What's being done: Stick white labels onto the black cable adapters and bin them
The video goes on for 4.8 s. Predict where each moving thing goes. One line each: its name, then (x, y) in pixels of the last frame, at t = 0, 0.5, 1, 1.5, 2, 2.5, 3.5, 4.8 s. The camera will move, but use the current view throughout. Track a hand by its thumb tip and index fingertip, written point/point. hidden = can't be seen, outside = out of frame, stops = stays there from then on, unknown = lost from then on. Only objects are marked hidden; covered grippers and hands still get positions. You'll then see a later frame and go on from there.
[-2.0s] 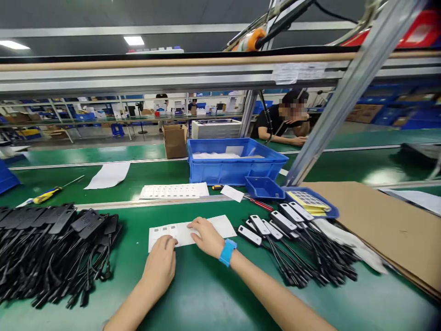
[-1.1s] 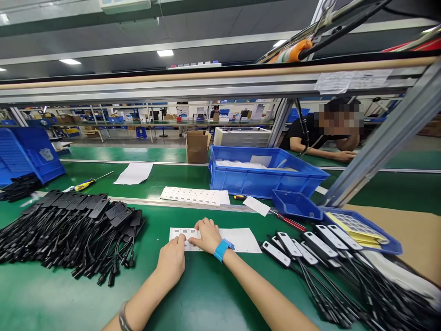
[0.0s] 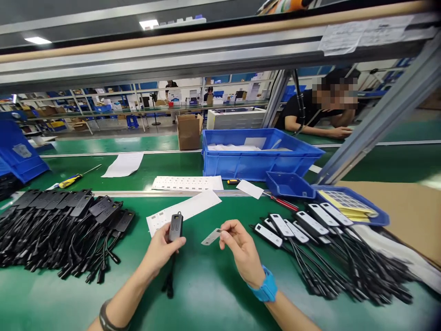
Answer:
black cable adapter: (175, 228) (201, 248) (209, 255) (210, 258) (211, 257) (204, 253) (271, 207) (295, 219)
white label: (212, 237) (217, 242) (211, 254) (211, 257) (211, 257) (204, 253) (270, 205) (295, 219)
left hand: (184, 236)/(179, 224) (206, 262)/(203, 241) (211, 273)/(211, 247) (213, 268)/(211, 248) (215, 269)/(212, 248) (201, 247)/(208, 246) (190, 236)/(184, 218) unknown
right hand: (223, 230)/(223, 232) (225, 229)/(228, 234) (211, 238)/(215, 242) (211, 241)/(215, 245) (211, 241)/(215, 244) (199, 258)/(201, 235) (275, 219)/(269, 201) unknown

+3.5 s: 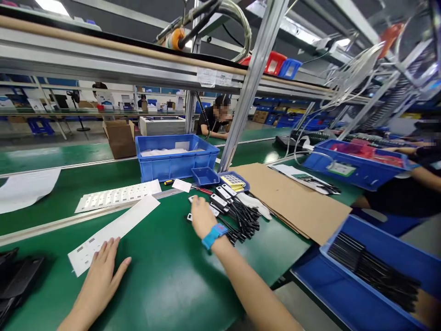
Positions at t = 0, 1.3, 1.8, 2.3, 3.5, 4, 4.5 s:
white label sheet: (116, 231) hidden (130, 223) stops
black cable adapter: (196, 201) (211, 206) stops
black cable adapter: hidden hidden hidden (96, 247) (150, 267) (151, 265) (146, 264)
white label: (195, 200) (211, 206) stops
white label: hidden hidden (151, 234) (152, 237) (151, 266) (152, 266) (146, 264)

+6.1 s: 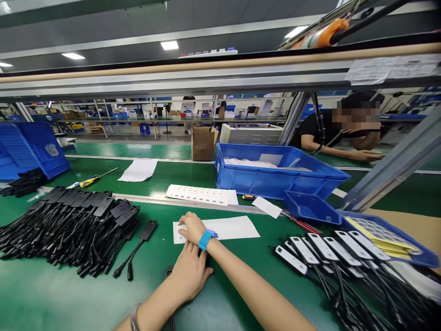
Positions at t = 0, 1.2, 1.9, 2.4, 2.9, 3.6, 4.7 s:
black cable adapter: (169, 276) (169, 276) (194, 260) (212, 248) (231, 269) (235, 277) (227, 268)
white label: (181, 232) (178, 233) (200, 220) (245, 246) (247, 258) (243, 264) (233, 261)
left hand: (212, 269)/(210, 245) (215, 270)/(212, 244) (187, 241)/(184, 231) (224, 255)/(216, 262) (239, 287)/(231, 259) (241, 289)/(236, 263) (221, 260)/(232, 262)
right hand: (181, 230)/(180, 224) (179, 237)/(183, 227) (210, 221)/(208, 221) (257, 247)/(255, 248) (242, 251)/(243, 256) (237, 258)/(239, 263) (220, 285)/(223, 245)

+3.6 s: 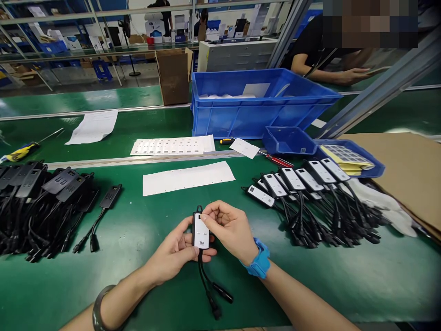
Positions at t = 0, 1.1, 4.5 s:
white label sheet: (170, 145) (170, 145) (159, 221)
black cable adapter: (201, 231) (192, 224) hidden
white label: (201, 231) (192, 224) hidden
left hand: (204, 245)/(202, 217) (184, 220)/(198, 217) (156, 221)/(160, 206)
right hand: (201, 215)/(204, 218) (185, 242)/(189, 202) unknown

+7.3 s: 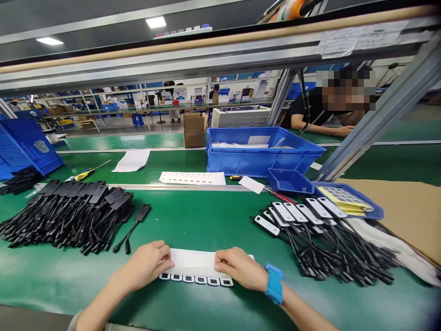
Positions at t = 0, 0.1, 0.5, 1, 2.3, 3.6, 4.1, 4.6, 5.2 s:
white label sheet: (197, 266) (199, 264) (201, 263) (204, 261) (212, 258) (198, 189) stops
black cable adapter: (142, 212) (142, 212) (142, 212) (142, 212) (142, 212) hidden (175, 209) (210, 233) (215, 239)
white label: hidden hidden hidden hidden (249, 272) (284, 200) (226, 212) (217, 230) (216, 238)
left hand: (172, 261)/(167, 265) (182, 267)/(175, 267) (181, 258)/(178, 261) (203, 270)/(195, 265) (185, 252)/(181, 252) (162, 211)/(157, 203) (184, 214)/(179, 208) (217, 248)/(212, 225) (220, 248)/(216, 228)
right hand: (217, 265)/(222, 274) (217, 263)/(220, 272) (222, 263)/(223, 268) (234, 275)/(233, 270) (242, 248)/(244, 254) (302, 205)/(300, 205) (238, 207)/(236, 207) (220, 218)/(219, 220) (216, 224)/(216, 227)

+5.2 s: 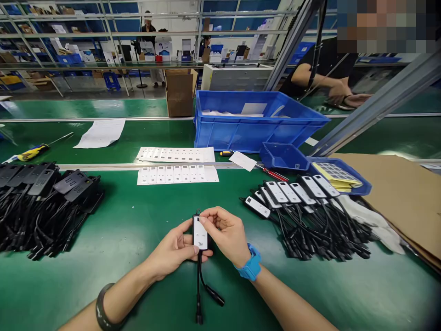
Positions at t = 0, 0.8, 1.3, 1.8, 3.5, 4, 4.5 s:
black cable adapter: (199, 233) (200, 232) (193, 227) (190, 213) (253, 186) stops
white label: (201, 233) (201, 232) (193, 227) (189, 212) (253, 186) stops
white label: hidden hidden hidden hidden (206, 182) (210, 185) (211, 202)
left hand: (205, 248)/(201, 218) (205, 247)/(201, 220) (188, 222)/(197, 214) (185, 215)/(186, 204) unknown
right hand: (201, 218)/(201, 220) (202, 216)/(204, 202) (184, 246)/(191, 203) (190, 224)/(193, 196) (220, 181)/(218, 182) (220, 189)/(221, 188) (222, 195)/(222, 197)

